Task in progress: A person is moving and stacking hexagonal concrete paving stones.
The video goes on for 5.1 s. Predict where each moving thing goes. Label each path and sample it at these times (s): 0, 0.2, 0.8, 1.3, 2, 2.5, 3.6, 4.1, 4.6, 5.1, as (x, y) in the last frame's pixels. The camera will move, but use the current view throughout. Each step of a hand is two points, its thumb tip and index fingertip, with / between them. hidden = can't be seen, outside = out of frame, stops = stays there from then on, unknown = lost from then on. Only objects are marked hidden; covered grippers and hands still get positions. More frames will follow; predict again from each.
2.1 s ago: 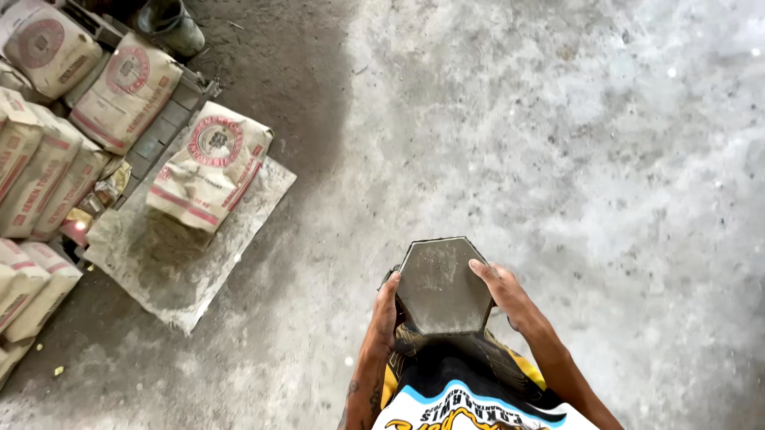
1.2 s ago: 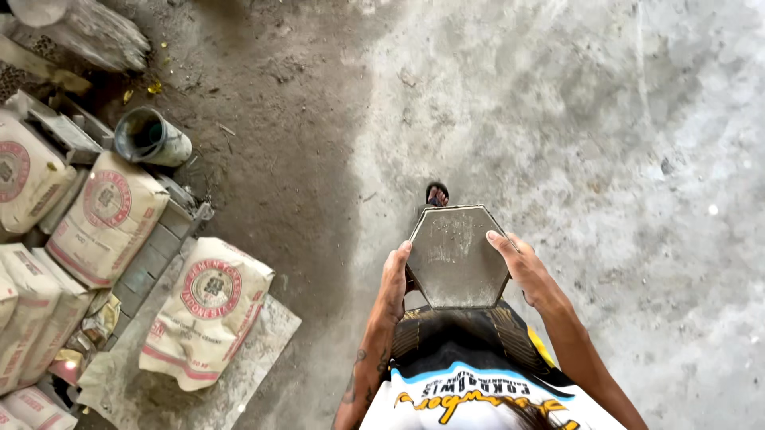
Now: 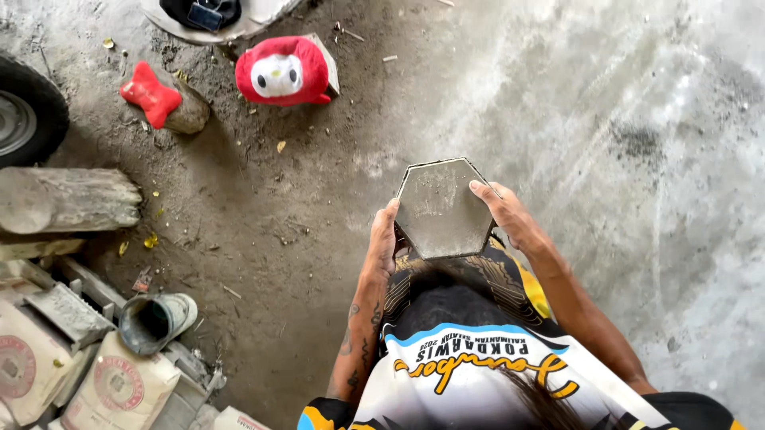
stack of grey hexagonal paving stones: (443, 208) (436, 99) outside outside outside outside outside outside outside outside
left hand: (393, 201)/(395, 214) (384, 105)/(385, 124) outside outside outside outside outside outside outside outside
right hand: (475, 180)/(476, 192) (464, 50)/(463, 74) outside outside outside outside outside outside outside outside

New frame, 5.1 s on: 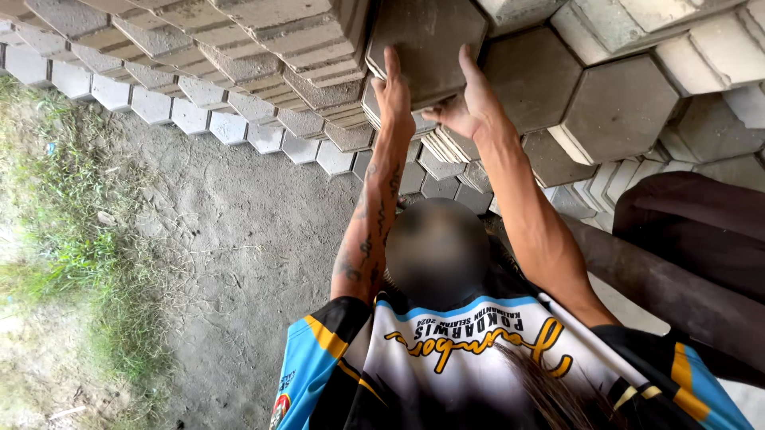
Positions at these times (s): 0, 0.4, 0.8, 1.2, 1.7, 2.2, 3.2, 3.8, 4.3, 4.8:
stack of grey hexagonal paving stones: (427, 50) (422, 59) (421, 71) (424, 58) (423, 58) (430, 47) hidden hidden hidden hidden
left hand: (390, 49)/(376, 79) (386, 57)/(384, 49) (375, 65)/(375, 55) (377, 60)/(382, 51) (378, 55)/(402, 88) (391, 67)/(396, 99) (394, 293)/(398, 283) (493, 375)/(491, 363) outside outside
right hand: (465, 45)/(433, 66) (462, 62)/(463, 90) (441, 83)/(455, 123) (425, 74)/(441, 95) (428, 77)/(438, 83) (460, 79)/(468, 106) (430, 297)/(424, 290) (503, 379)/(497, 367) outside outside

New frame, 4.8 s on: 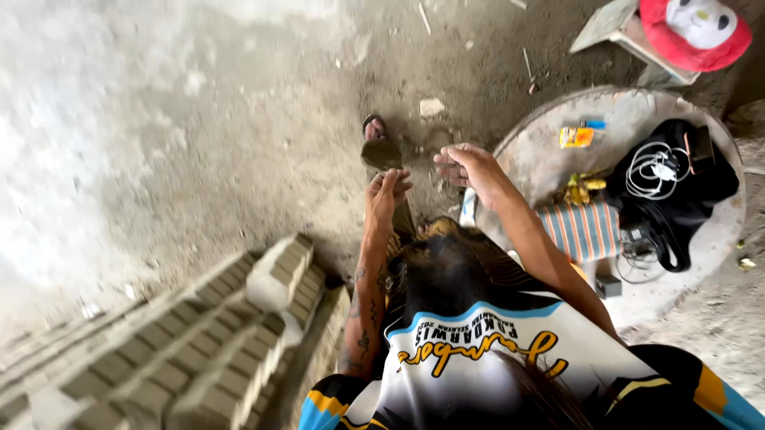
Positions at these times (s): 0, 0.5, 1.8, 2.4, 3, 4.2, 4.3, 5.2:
left hand: (393, 169)/(400, 175) outside unknown
right hand: (448, 150)/(441, 151) outside unknown

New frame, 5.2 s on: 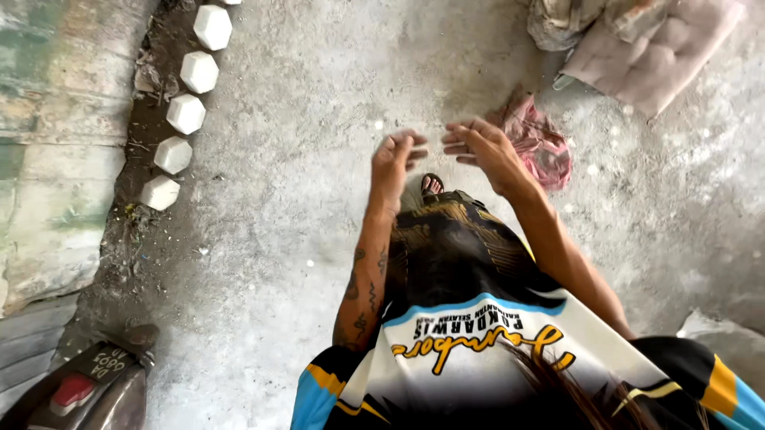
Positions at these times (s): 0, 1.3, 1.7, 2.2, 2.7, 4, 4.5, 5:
left hand: (408, 138)/(414, 134) outside outside outside outside outside outside outside
right hand: (458, 127)/(447, 127) outside outside outside outside outside outside outside

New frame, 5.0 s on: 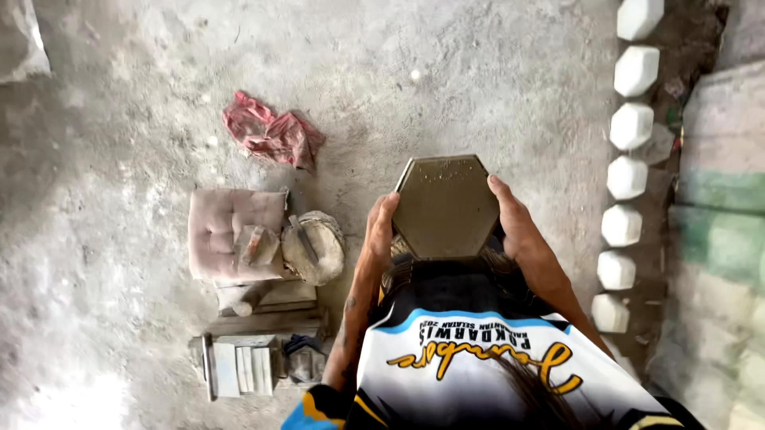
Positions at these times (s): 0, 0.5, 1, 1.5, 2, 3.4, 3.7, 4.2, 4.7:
stack of dark brownish hexagonal paving stones: (445, 207) outside outside outside outside outside outside outside outside
left hand: (395, 195)/(402, 212) outside outside outside outside outside outside outside unknown
right hand: (485, 179)/(479, 181) outside outside outside outside outside outside outside unknown

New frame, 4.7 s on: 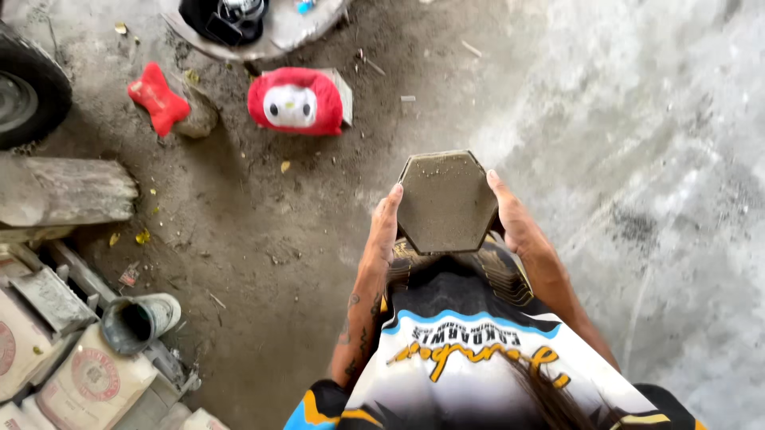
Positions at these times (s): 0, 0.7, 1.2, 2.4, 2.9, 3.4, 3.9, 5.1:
stack of dark brownish hexagonal paving stones: (446, 203) outside outside outside outside outside outside outside
left hand: (402, 185)/(405, 197) outside outside outside outside outside outside outside
right hand: (489, 167)/(474, 182) outside outside outside outside outside outside outside

